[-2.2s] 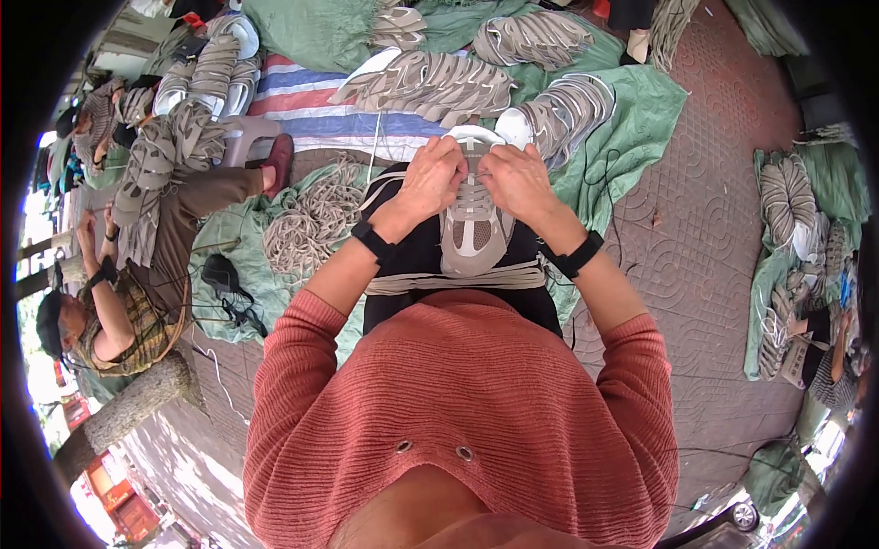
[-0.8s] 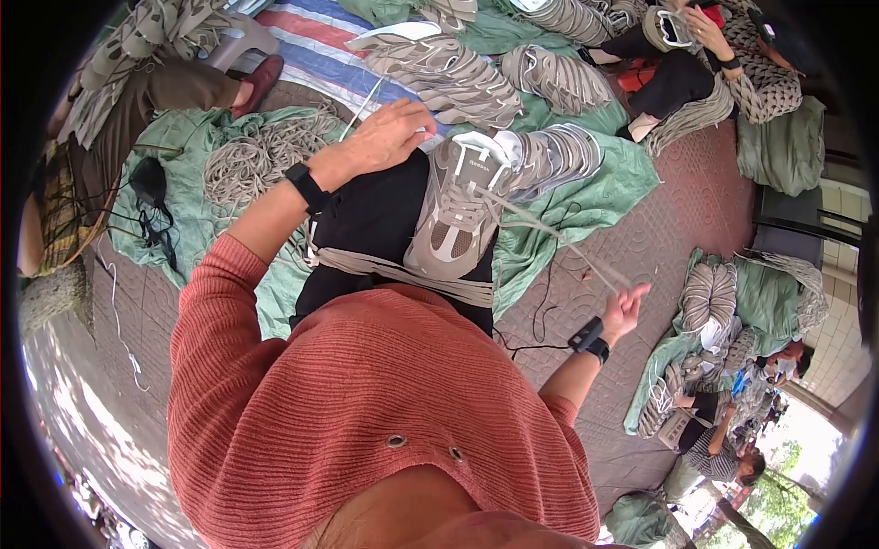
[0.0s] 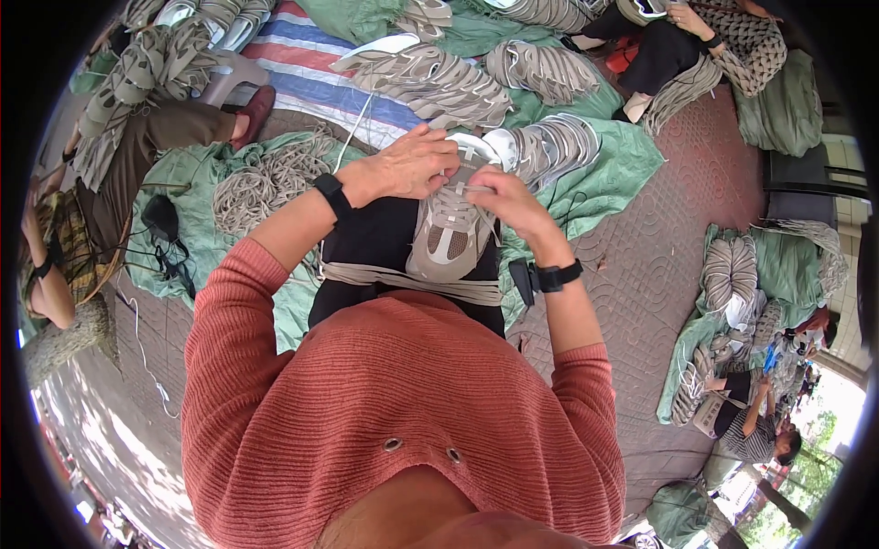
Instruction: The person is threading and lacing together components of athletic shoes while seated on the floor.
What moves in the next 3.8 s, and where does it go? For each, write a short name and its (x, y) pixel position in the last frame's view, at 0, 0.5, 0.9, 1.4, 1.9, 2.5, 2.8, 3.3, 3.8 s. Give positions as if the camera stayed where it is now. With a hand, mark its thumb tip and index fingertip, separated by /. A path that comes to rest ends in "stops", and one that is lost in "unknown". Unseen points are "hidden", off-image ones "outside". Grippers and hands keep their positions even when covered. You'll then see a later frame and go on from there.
left hand: (439, 180)/(444, 173) (440, 187)/(440, 182) (433, 175)/(432, 172) (432, 186)/(435, 181) (444, 185)/(450, 181) (439, 182)/(445, 177) (441, 185)/(444, 181) (435, 186)/(446, 183) (441, 150)/(448, 143)
right hand: (471, 195)/(468, 189) (468, 200)/(471, 184) (467, 182)/(476, 177) (461, 182)/(467, 178) (462, 188)/(466, 178) (462, 188)/(465, 177) (462, 184)/(464, 174) (467, 197)/(462, 183) (503, 175)/(510, 186)

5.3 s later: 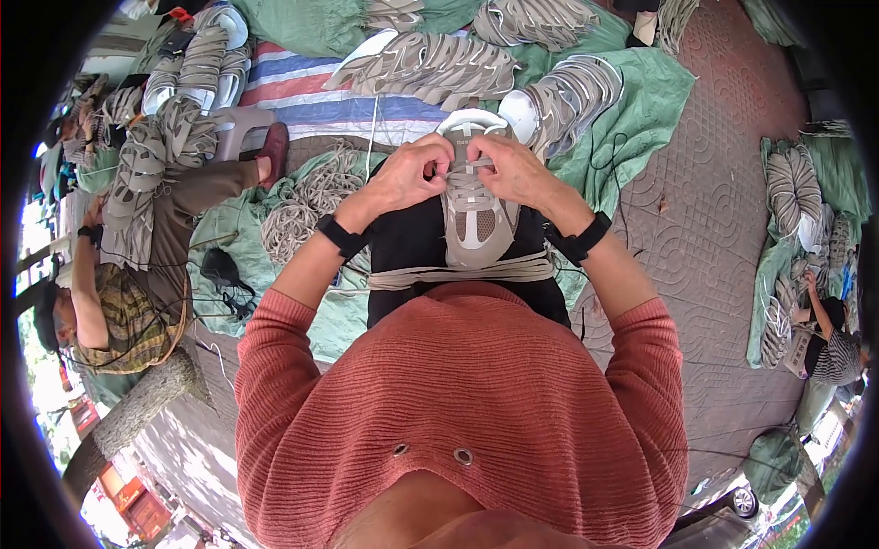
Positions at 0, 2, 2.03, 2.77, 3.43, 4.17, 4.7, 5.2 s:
left hand: (443, 179)/(442, 171) (460, 168)/(459, 160) (461, 168)/(460, 160) (457, 168)/(458, 161) (474, 165)/(475, 152) (505, 241)/(495, 234) (455, 160)/(462, 148) (460, 170)/(465, 161)
right hand: (487, 169)/(477, 155) (493, 169)/(496, 166) (492, 168)/(494, 165) (488, 168)/(486, 161) (500, 164)/(504, 170) (498, 160)/(498, 159) (492, 158)/(492, 157) (479, 173)/(476, 160)

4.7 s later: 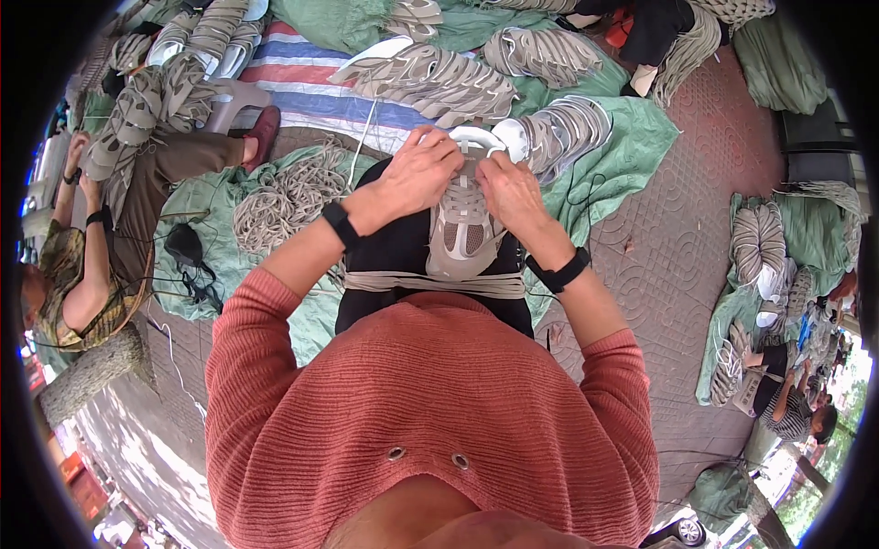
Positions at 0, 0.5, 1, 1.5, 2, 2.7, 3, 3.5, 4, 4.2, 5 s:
flat grey shoelace: (464, 199) (460, 202) (459, 198) (460, 198) (371, 254) (471, 213) (469, 212) (470, 209) stops
left hand: (451, 175)/(460, 164) (452, 185)/(458, 177) (184, 235)/(182, 242) (219, 205)/(214, 202) (470, 180)/(474, 161) (477, 190)/(482, 186) (473, 188)/(476, 180) (461, 185)/(466, 171) (457, 184)/(452, 178) (462, 177)/(452, 174) (422, 211)/(429, 205)
right hand: (484, 179)/(484, 178) (470, 191)/(470, 178) (495, 306)/(489, 304) (591, 426)/(577, 402) (451, 181)/(439, 181) (520, 186)/(511, 183) (502, 190)/(502, 194) (494, 198)/(487, 193) (489, 199)/(487, 193) (494, 197)/(486, 193) (484, 189)/(485, 189)

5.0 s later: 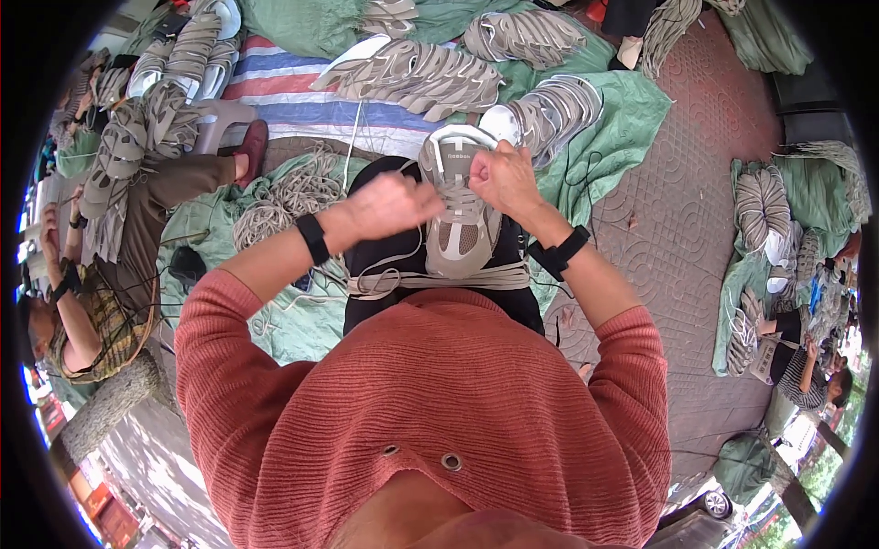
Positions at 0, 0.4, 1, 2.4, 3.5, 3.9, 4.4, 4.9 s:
left hand: (416, 208)/(423, 202) (380, 189)/(393, 178) (442, 181)/(443, 172) (279, 174)/(278, 157) (431, 170)/(432, 164) (442, 176)/(439, 172) (433, 183)/(429, 174) (412, 164)/(412, 157)
right hand: (477, 179)/(479, 179) (472, 179)/(474, 178) (472, 180)/(473, 178) (554, 165)/(543, 161) (491, 136)/(489, 135) (461, 166)/(455, 163) (456, 173)/(454, 167) (659, 113)/(651, 95)

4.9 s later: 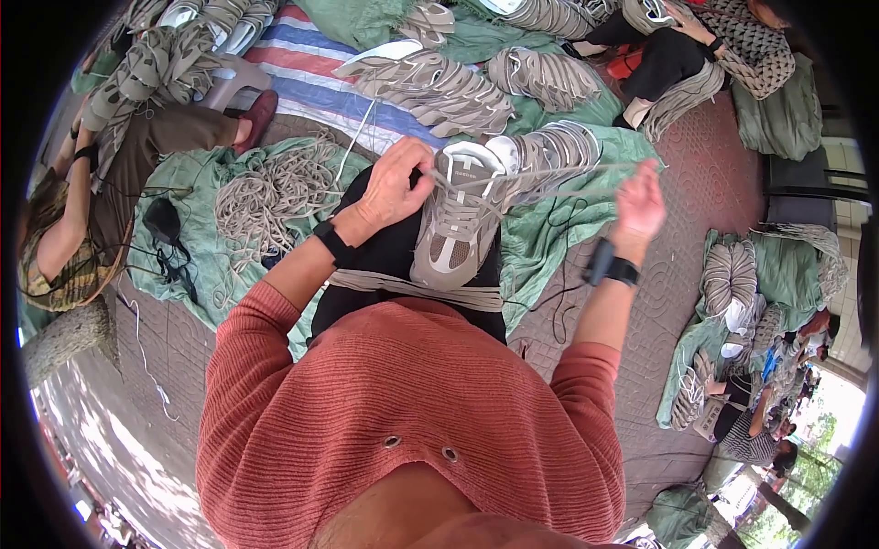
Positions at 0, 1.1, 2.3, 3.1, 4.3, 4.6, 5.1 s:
flat grey shoelace: (464, 203) (451, 206) (435, 197) (450, 206) (394, 155) (364, 163) (463, 198)
left hand: (420, 171)/(423, 164) (323, 167)/(296, 176) (242, 29)/(239, 28) (294, 51)/(300, 57) (242, 84)/(248, 83) (242, 148)/(241, 145) (242, 218)/(246, 210)
right hand: (655, 178)/(652, 160) (486, 208)/(480, 222) (485, 184)/(482, 170) (468, 212)/(469, 209) (448, 186)/(443, 174) (437, 214)/(439, 216) (633, 259)/(632, 250)

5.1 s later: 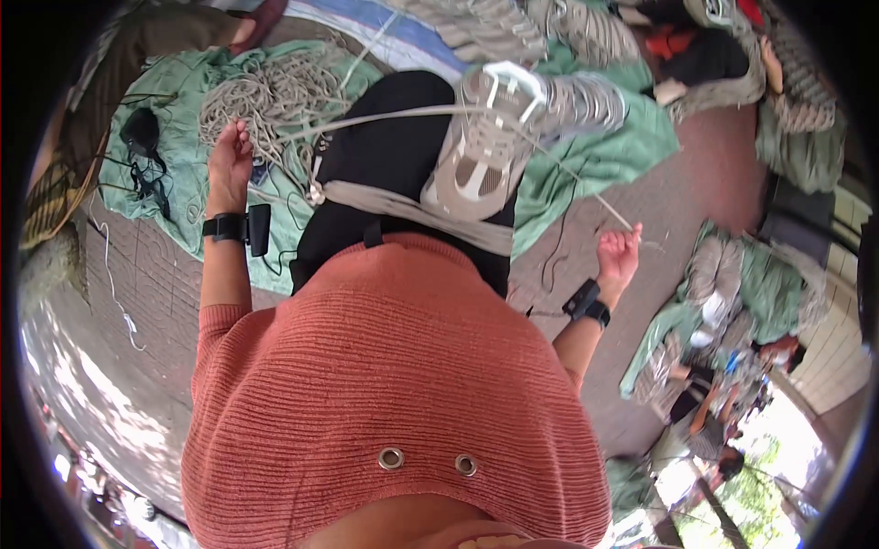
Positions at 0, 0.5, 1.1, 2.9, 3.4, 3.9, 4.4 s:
flat grey shoelace: (490, 129) (491, 142) (487, 135) (494, 137) (488, 145) (485, 150) (475, 142)
left hand: (233, 121)/(240, 112) (460, 110)/(461, 105) (463, 103)/(458, 98) (475, 125)/(477, 115) (478, 124)/(484, 112) (500, 123)/(501, 117) (308, 67)/(284, 67)
right hand: (640, 231)/(640, 222) (652, 190)/(644, 182) (497, 109)/(493, 96) (690, 168)/(675, 157) (563, 124)/(548, 126) (523, 146)/(508, 158) (539, 156)/(525, 149)

